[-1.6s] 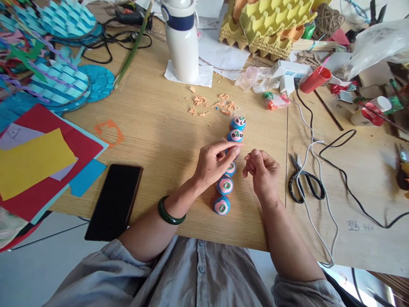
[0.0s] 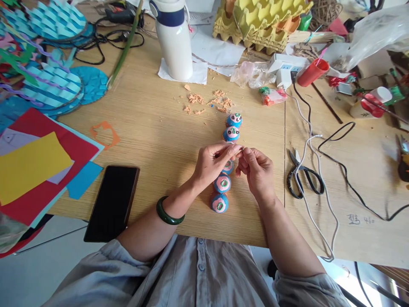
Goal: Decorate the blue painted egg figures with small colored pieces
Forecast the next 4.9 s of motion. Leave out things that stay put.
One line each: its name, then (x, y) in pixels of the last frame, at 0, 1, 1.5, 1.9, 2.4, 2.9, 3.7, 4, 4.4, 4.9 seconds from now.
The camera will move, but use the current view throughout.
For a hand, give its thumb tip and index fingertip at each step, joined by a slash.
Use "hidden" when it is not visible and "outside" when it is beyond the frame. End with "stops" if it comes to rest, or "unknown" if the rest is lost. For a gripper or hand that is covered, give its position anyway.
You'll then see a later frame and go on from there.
small dark clay piece: (242, 148) (239, 147) (239, 148) (240, 148) (240, 148) (239, 148) (238, 133) (234, 134) hidden hidden
left hand: (241, 146)/(241, 155) (240, 143)/(242, 147) (238, 148)/(239, 147) (238, 150)/(240, 151) (237, 149)/(239, 152) (237, 150)/(240, 152) (219, 134)/(226, 132) (220, 137)/(227, 134) (223, 142)/(229, 139) (223, 142)/(229, 139)
right hand: (245, 147)/(237, 157) (242, 149)/(239, 155) (238, 150)/(239, 153) (240, 149)/(240, 152) (239, 150)/(240, 151) (240, 149)/(241, 149) (239, 131)/(241, 136) (234, 133)/(234, 137) (234, 133)/(235, 136) (239, 131)/(241, 135)

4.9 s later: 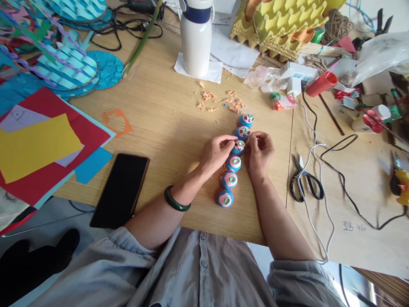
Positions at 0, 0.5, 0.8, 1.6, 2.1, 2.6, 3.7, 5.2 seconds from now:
left hand: (233, 142)/(239, 139) (237, 142)/(237, 137) (237, 144)/(234, 135) (211, 113)/(236, 117) (249, 126)/(269, 135) (253, 142)/(246, 144) (255, 145)/(245, 151) (229, 131)/(230, 130)
right hand: (250, 132)/(251, 137) (256, 135)/(256, 137) (250, 145)/(249, 142) (240, 156)/(239, 151) (235, 155)/(233, 149) (248, 150)/(247, 147) (246, 150)/(245, 150) (252, 143)/(246, 152)

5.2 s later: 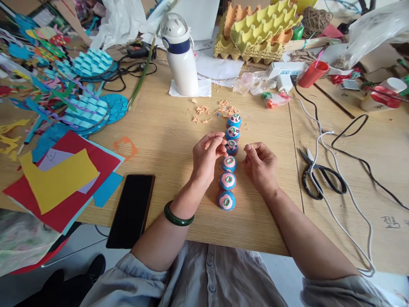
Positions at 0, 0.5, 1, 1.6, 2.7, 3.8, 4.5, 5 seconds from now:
left hand: (222, 137)/(223, 136) (235, 142)/(238, 142) (247, 153)/(248, 148) (243, 147)/(244, 149) (234, 142)/(240, 141) (240, 145)/(240, 146) (240, 144)/(241, 148) (241, 146)/(246, 141)
right hand: (246, 144)/(245, 154) (249, 143)/(246, 153) (249, 144)/(249, 159) (247, 145)/(244, 156) (253, 141)/(249, 154) (246, 147)/(247, 146) (243, 147)/(244, 151) (244, 146)/(243, 150)

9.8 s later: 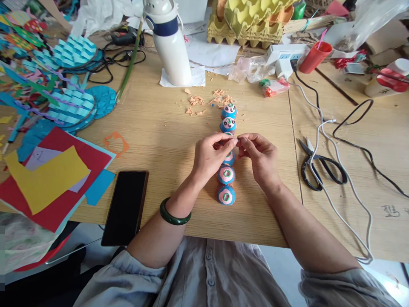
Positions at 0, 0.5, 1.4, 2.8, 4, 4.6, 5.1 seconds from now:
left hand: (237, 140)/(237, 142) (237, 140)/(236, 142) (232, 142)/(229, 137) (228, 150)/(230, 140) (229, 150)/(231, 140) (226, 130)/(234, 124) (239, 133)/(238, 117)
right hand: (240, 136)/(238, 140) (240, 136)/(239, 138) (237, 137)/(241, 141) (234, 143)/(237, 146) (251, 150)/(233, 144) (257, 146)/(246, 136) (246, 150)/(244, 139)

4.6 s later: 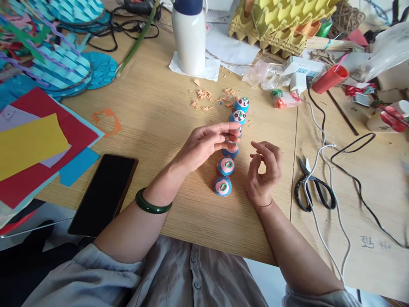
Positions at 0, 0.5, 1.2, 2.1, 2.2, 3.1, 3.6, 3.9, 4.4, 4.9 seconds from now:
left hand: (232, 134)/(241, 129) (246, 140)/(246, 122) (250, 152)/(249, 156) (234, 133)/(235, 138) (231, 126)/(232, 133) (213, 125)/(214, 127) (220, 131)/(224, 134) (222, 132)/(226, 134) (228, 129)/(227, 130) (228, 131)/(229, 134)
right hand: (259, 156)/(251, 144) (247, 158)/(248, 147) (249, 156)/(251, 152) (246, 157)/(246, 155) (248, 154)/(247, 152) (256, 147)/(248, 162) (256, 145)/(250, 160) (256, 145)/(248, 159) (257, 144)/(248, 156) (260, 144)/(247, 164)

